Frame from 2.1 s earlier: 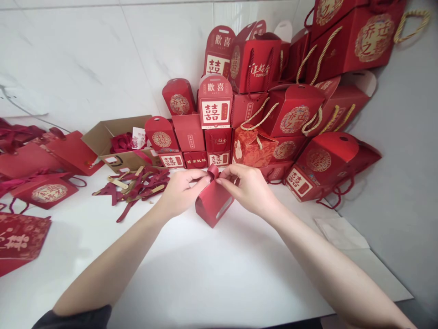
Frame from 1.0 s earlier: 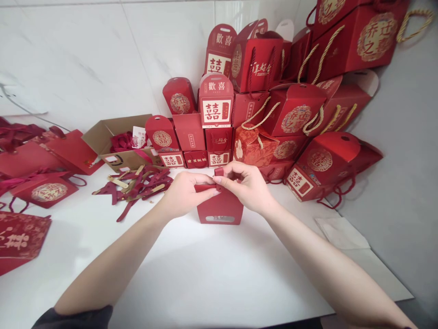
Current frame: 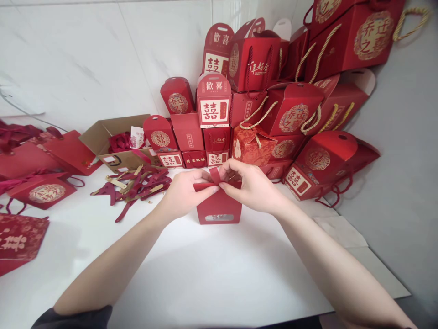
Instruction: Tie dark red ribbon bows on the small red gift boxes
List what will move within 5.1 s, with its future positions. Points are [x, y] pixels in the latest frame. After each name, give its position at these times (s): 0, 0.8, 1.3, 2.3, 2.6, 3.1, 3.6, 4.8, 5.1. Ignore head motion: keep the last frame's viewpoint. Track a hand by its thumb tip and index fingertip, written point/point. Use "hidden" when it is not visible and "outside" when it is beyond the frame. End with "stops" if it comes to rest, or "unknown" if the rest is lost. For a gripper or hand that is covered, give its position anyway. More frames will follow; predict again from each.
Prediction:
red gable gift box with oval window: [220, 205] [219, 206] [218, 206] [217, 208] [218, 208] [218, 205] [218, 205] [212, 207] [204, 212]
left hand: [218, 186]/[219, 182] [217, 187]/[220, 187] [218, 188]/[219, 190] [218, 188]/[221, 187] [218, 187]/[220, 187] [218, 185]/[221, 184] [217, 186]/[220, 185] [202, 205]/[208, 188] [193, 232]/[199, 206]
right hand: [228, 185]/[224, 181] [226, 190]/[221, 184] [220, 183]/[226, 185] [225, 190]/[224, 185] [229, 190]/[225, 185] [229, 186]/[220, 183] [226, 186]/[221, 180] [227, 168]/[217, 174] [216, 190]/[213, 197]

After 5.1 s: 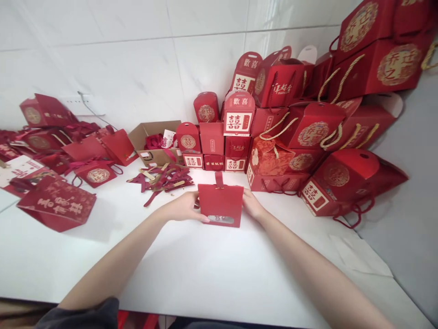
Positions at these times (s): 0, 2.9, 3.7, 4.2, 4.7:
red gable gift box with oval window: [220, 205] [66, 186] stops
small red gift box with gold emblem and cord handles: [348, 176] hidden hidden [249, 212] [245, 214]
left hand: [209, 221]/[215, 201] [161, 183]/[156, 184] [161, 170]/[162, 162] [210, 210]/[219, 202] [188, 203]/[186, 188]

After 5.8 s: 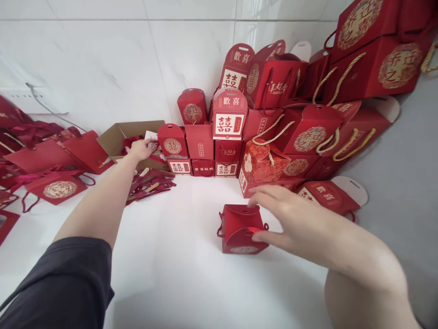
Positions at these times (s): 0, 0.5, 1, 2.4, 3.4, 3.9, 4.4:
small red gift box with gold emblem and cord handles: [243, 230] [244, 231] [244, 231] [244, 231] [236, 224] [236, 224] [233, 220]
white card with red print: hidden [119, 129] [116, 123] [125, 187] stops
dark red satin ribbon: hidden hidden hidden hidden [249, 196] [322, 246] [372, 228]
right hand: [257, 230]/[250, 208] [241, 238]/[231, 211] [240, 236]/[235, 214] [240, 237]/[235, 216] [270, 166]/[251, 179] unknown

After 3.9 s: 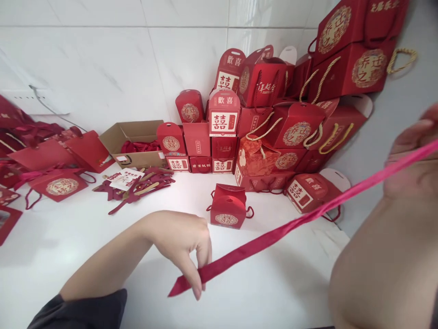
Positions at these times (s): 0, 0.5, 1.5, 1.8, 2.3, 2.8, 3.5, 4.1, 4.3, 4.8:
small red gift box with gold emblem and cord handles: [228, 207] [227, 206] [216, 221] [216, 221] [215, 223] [216, 220] [218, 221] [217, 219] [214, 215] [214, 215]
dark red satin ribbon: [301, 220] [334, 197] [271, 228] [270, 226] [267, 226] [260, 227] [257, 224] [256, 224] [237, 211] [232, 213]
left hand: [212, 298]/[204, 288] [211, 207]/[224, 206] [214, 204]/[219, 211] [217, 206]/[223, 207] [219, 206]/[222, 209] [214, 201]/[211, 184] [206, 219]/[212, 191] [194, 202]/[189, 207] [166, 193]/[160, 199] [212, 207]/[202, 207]

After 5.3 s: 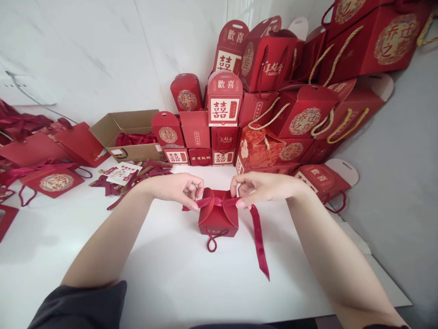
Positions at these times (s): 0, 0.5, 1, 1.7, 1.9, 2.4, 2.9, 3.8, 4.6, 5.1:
small red gift box with gold emblem and cord handles: [219, 214] [219, 214] [219, 214] [219, 214] [219, 214] [219, 214] [217, 203] [229, 208] [228, 212] [229, 208]
dark red satin ribbon: [222, 202] [213, 200] [222, 183] [230, 138] [234, 139] [236, 142] [227, 147] [226, 169] [225, 181] [244, 184]
left hand: [199, 211]/[197, 199] [164, 209]/[165, 209] [195, 173]/[196, 180] [234, 135]/[227, 136] [238, 134]/[229, 140] [235, 142]/[224, 138] [215, 188]/[224, 190] [231, 200]/[234, 199] [231, 200]/[233, 200] [231, 193]/[236, 199]
right hand: [239, 208]/[236, 201] [242, 198]/[247, 205] [244, 149]/[253, 150] [244, 126]/[237, 137] [248, 127]/[240, 136] [246, 127]/[246, 142] [239, 101]/[241, 124] [225, 138]/[220, 134] [224, 184]/[221, 186] [274, 172]/[273, 175]

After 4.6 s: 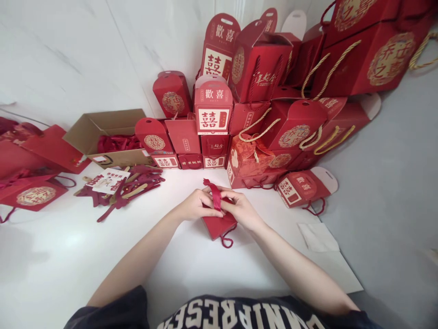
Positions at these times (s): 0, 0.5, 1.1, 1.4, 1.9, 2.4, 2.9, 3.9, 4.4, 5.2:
small red gift box with gold emblem and cord handles: [220, 220] [222, 217] [224, 213] [221, 219] [220, 218] [222, 219] [224, 210] stops
dark red satin ribbon: [216, 197] [235, 201] [213, 211] [209, 216] [219, 213] [227, 221] [228, 220] [226, 219] [225, 218] [241, 211]
left hand: [222, 216]/[224, 215] [222, 209]/[227, 214] [223, 215]/[224, 217] [224, 215]/[222, 218] [222, 214]/[224, 215] [223, 217]/[225, 218] [216, 208]/[224, 206] stops
right hand: [216, 202]/[213, 203] [263, 191]/[262, 192] [184, 242]/[184, 245] [220, 198]/[218, 199] [230, 215]/[236, 213] [232, 202]/[227, 200] [228, 202]/[222, 203] [233, 204]/[226, 204] [232, 204]/[226, 204] [237, 193]/[242, 219]

